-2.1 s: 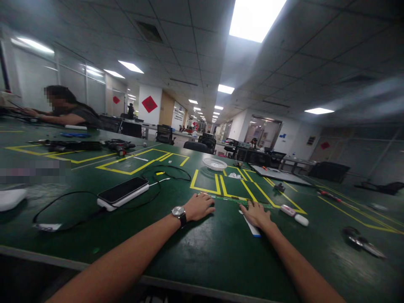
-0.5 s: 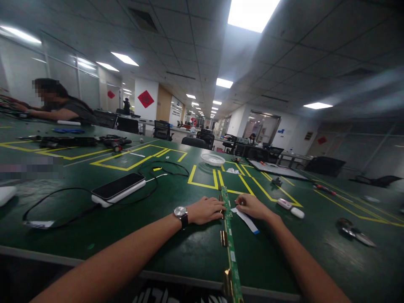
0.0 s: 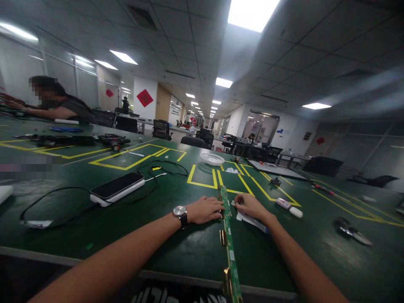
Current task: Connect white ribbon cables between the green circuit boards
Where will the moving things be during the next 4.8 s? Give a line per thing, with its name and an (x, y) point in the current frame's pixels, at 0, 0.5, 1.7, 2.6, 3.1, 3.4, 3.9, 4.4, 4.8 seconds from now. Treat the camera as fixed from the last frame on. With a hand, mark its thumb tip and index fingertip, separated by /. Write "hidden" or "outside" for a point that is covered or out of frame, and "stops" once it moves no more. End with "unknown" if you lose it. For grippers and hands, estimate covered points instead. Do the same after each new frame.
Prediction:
long green circuit board: (229, 239) (229, 239) (224, 230) (222, 199) (224, 198) (210, 218) (233, 236) stops
left hand: (223, 216)/(227, 212) (222, 217)/(227, 212) (220, 204)/(223, 198) (215, 206)/(217, 201) (215, 203)/(215, 199) (216, 205)/(218, 200) (221, 213)/(225, 207) (223, 215)/(227, 210) (222, 215)/(227, 211)
right hand: (236, 205)/(235, 206) (234, 206)/(232, 206) (229, 201)/(221, 198) (234, 200)/(232, 193) (237, 196)/(236, 196) (227, 200)/(225, 196) (236, 199)/(238, 198) (234, 207)/(233, 207) (231, 207)/(229, 206)

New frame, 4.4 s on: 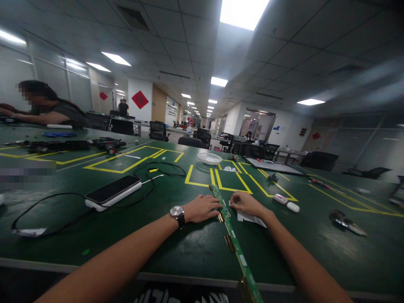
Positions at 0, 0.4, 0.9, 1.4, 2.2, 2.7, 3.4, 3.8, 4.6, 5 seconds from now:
long green circuit board: (232, 234) (232, 234) (227, 238) (227, 237) (221, 198) (221, 198) (208, 210) (222, 237) stops
white ribbon cable with blue tip: (251, 219) (246, 219) (242, 217) (244, 217) (244, 217) (244, 217) (244, 217) (244, 217) (237, 218) (234, 216)
left hand: (221, 214)/(225, 208) (220, 214)/(225, 209) (219, 213)/(225, 210) (220, 208)/(224, 203) (216, 203)/(216, 202) (215, 206)/(216, 204) (214, 203)/(217, 199) (216, 210)/(220, 201) (217, 213)/(220, 206) (217, 213)/(220, 206)
right hand: (232, 205)/(231, 205) (229, 205)/(227, 204) (229, 206)/(227, 207) (227, 201)/(219, 199) (229, 195)/(226, 190) (230, 197)/(227, 191) (224, 199)/(221, 194) (229, 198)/(226, 197) (226, 203)/(224, 203) (225, 202)/(222, 203)

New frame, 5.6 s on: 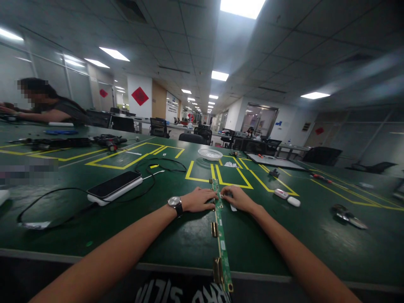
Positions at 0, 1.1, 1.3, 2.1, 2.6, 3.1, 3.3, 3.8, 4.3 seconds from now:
long green circuit board: (221, 231) (220, 189) (220, 189) (222, 191) (209, 209) (233, 225) stops
white ribbon cable with blue tip: (234, 208) (238, 210) (238, 210) (238, 210) (238, 210) (238, 210) (238, 210) (243, 213) (239, 211)
left hand: (216, 207)/(220, 201) (214, 194)/(215, 191) (213, 197)/(214, 195) (213, 197)/(214, 193) (214, 194)/(215, 191) (217, 203)/(221, 197) (218, 206)/(223, 201) stops
right hand: (223, 197)/(221, 197) (230, 189)/(230, 187) (230, 190)/(230, 187) (233, 190)/(231, 187) (222, 197)/(220, 193) (230, 195)/(230, 194) (233, 197)/(236, 195) (229, 198)/(227, 198) (226, 197)/(224, 197)

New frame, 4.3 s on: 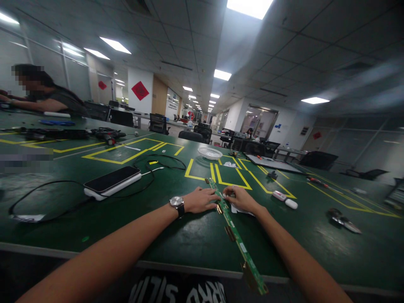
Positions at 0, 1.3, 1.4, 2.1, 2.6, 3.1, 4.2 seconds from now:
long green circuit board: (232, 226) (223, 226) (215, 218) (207, 204) (208, 203) (209, 202) (214, 217)
left hand: (218, 207)/(221, 201) (214, 192)/(218, 186) (213, 192)/(217, 186) (214, 195)/(216, 192) stops
right hand: (226, 197)/(223, 196) (229, 194)/(216, 194) (229, 193)/(218, 192) (231, 193)/(223, 187) (235, 195)/(225, 188) (247, 191)/(243, 183) (219, 199)/(216, 193)

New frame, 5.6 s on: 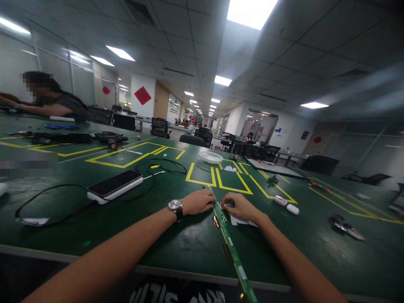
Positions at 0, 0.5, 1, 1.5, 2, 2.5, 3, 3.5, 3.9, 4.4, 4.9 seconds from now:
long green circuit board: (228, 239) (227, 238) (224, 241) (222, 239) (211, 230) (216, 199) (219, 198) (220, 198) (220, 198) (216, 199) (218, 239)
left hand: (214, 206)/(216, 205) (214, 207)/(216, 206) (215, 207)/(218, 207) (215, 208)/(219, 205) (208, 189)/(210, 189) (210, 195)/(212, 193) (212, 202)/(215, 198) (211, 203)/(214, 199) (211, 204)/(214, 199) (212, 199)/(214, 197) (213, 205)/(218, 199)
right hand: (225, 207)/(222, 207) (224, 207)/(222, 207) (223, 208)/(222, 210) (224, 205)/(221, 207) (226, 201)/(215, 199) (230, 197)/(226, 194) (230, 199)/(227, 193) (229, 201)/(228, 193) (232, 200)/(230, 193) (225, 203)/(223, 194) (226, 200)/(222, 195)

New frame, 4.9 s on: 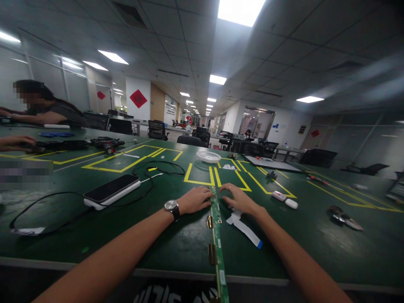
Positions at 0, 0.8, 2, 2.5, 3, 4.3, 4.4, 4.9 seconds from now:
long green circuit board: (218, 238) (220, 239) (216, 241) (215, 236) (213, 235) (220, 189) stops
left hand: (212, 204)/(216, 198) (212, 207)/(213, 203) (212, 208)/(215, 204) (211, 200)/(214, 196) (207, 195)/(212, 192) (211, 205)/(215, 202) stops
right hand: (224, 199)/(221, 194) (228, 209)/(226, 204) (221, 208)/(219, 208) (224, 201)/(212, 200) (220, 204)/(207, 203) (238, 196)/(237, 201) (238, 197)/(236, 200) (245, 194)/(242, 194)

